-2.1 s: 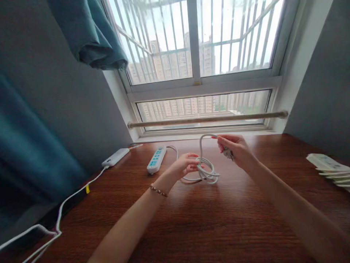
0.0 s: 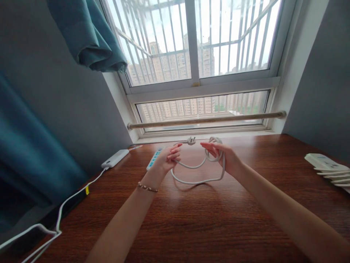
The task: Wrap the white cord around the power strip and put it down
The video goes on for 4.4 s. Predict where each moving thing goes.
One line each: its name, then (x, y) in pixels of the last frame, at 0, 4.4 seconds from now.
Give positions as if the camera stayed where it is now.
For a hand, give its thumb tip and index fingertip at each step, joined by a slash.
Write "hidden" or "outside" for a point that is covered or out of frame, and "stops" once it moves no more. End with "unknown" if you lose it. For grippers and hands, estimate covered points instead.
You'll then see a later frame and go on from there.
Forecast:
left hand: (179, 147)/(182, 146) (165, 159)/(158, 155)
right hand: (211, 144)/(212, 152) (262, 115)/(265, 116)

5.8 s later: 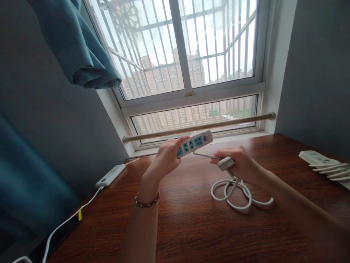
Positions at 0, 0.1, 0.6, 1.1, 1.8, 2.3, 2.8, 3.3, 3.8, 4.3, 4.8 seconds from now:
white power strip with blue sockets and white cord: (193, 144) (197, 146) (221, 157) (190, 131) (196, 140) (227, 179) (224, 147) (202, 138) (217, 156) (224, 181) (233, 150)
left hand: (177, 156)/(189, 138) (180, 158)/(193, 140) (200, 179)/(204, 150) (184, 150)/(182, 134) (187, 157)/(187, 141) (201, 174)/(220, 169) (208, 168)/(212, 145) (196, 155)/(193, 138) (198, 167)/(207, 151) (201, 174)/(216, 176) (219, 176)/(221, 148)
right hand: (214, 164)/(214, 166) (220, 157)/(220, 159) (229, 136)/(228, 140) (213, 159)/(220, 163) (236, 137)/(235, 138) (229, 151)/(225, 152) unknown

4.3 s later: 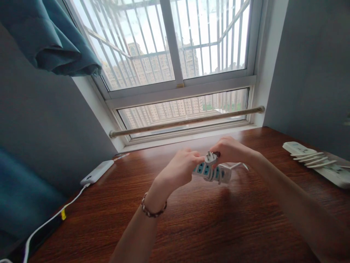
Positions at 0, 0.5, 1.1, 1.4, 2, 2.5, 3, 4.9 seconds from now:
white power strip with blue sockets and white cord: (212, 172) (221, 142) (198, 130) (200, 132) (203, 133) (191, 127) (184, 121) (207, 129)
left hand: (189, 167)/(204, 168) (206, 168)/(210, 140) (199, 149)/(190, 132) (201, 152)/(192, 132) (206, 154)/(197, 132) (195, 141)/(183, 128) (184, 140)/(175, 123) (194, 138)/(210, 138)
right hand: (213, 163)/(218, 158) (212, 139)/(215, 142) (210, 135)/(220, 135) (211, 133)/(222, 131) (217, 130)/(229, 128) (208, 146)/(215, 138) (209, 142)/(216, 139) unknown

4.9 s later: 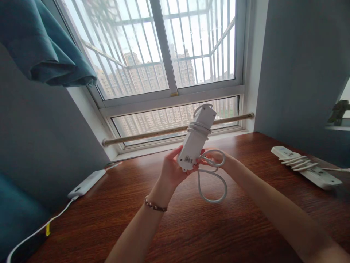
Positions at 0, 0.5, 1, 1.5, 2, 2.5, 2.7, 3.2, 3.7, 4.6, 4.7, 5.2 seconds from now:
white power strip with blue sockets and white cord: (196, 137) (181, 128) (177, 128) (172, 125) (159, 124) (161, 131) (162, 134) (162, 134) (167, 136) (172, 137) (170, 137) (161, 135)
left hand: (184, 147)/(200, 146) (169, 141)/(185, 135) (165, 140)/(182, 134) (158, 139)/(178, 132) (146, 138)/(165, 130) (150, 141)/(167, 134) (151, 142)/(167, 136) (150, 143)/(169, 136) (155, 145)/(174, 139) (159, 146)/(178, 140) (158, 146)/(177, 139) (148, 145)/(167, 137)

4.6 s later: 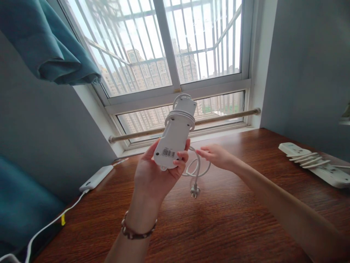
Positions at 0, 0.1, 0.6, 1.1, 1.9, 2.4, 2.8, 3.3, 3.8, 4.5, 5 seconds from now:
white power strip with blue sockets and white cord: (176, 133) (174, 133) (165, 131) (119, 124) (82, 136) (106, 134) (151, 123) (179, 126) (192, 136) (226, 228) (211, 137)
left hand: (163, 142)/(183, 136) (162, 142)/(182, 135) (153, 141)/(171, 133) (106, 140)/(128, 127) (79, 143)/(94, 136) (94, 147)/(114, 136) (139, 135)/(156, 128) (166, 136)/(182, 130) (189, 145)/(183, 130) (184, 223)/(206, 205) (190, 144)/(204, 148)
right hand: (198, 152)/(204, 160) (190, 159)/(200, 164) (202, 157)/(201, 157) (221, 135)/(216, 131) unknown

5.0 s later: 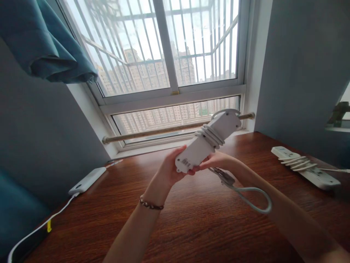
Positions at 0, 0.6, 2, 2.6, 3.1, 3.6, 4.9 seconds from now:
white power strip with blue sockets and white cord: (208, 141) (151, 125) (119, 122) (57, 124) (50, 130) (78, 124) (155, 116)
left hand: (188, 147)/(201, 151) (139, 135)/(156, 132) (108, 141)/(125, 129) (64, 153)/(74, 135) (56, 148)/(92, 139) (67, 149)/(90, 130) (141, 141)/(158, 134)
right hand: (200, 171)/(192, 162) (203, 157)/(201, 152) (226, 134)/(228, 134) (212, 156)/(208, 136) (239, 120)/(237, 135) (251, 115)/(254, 116) (195, 171)/(178, 162)

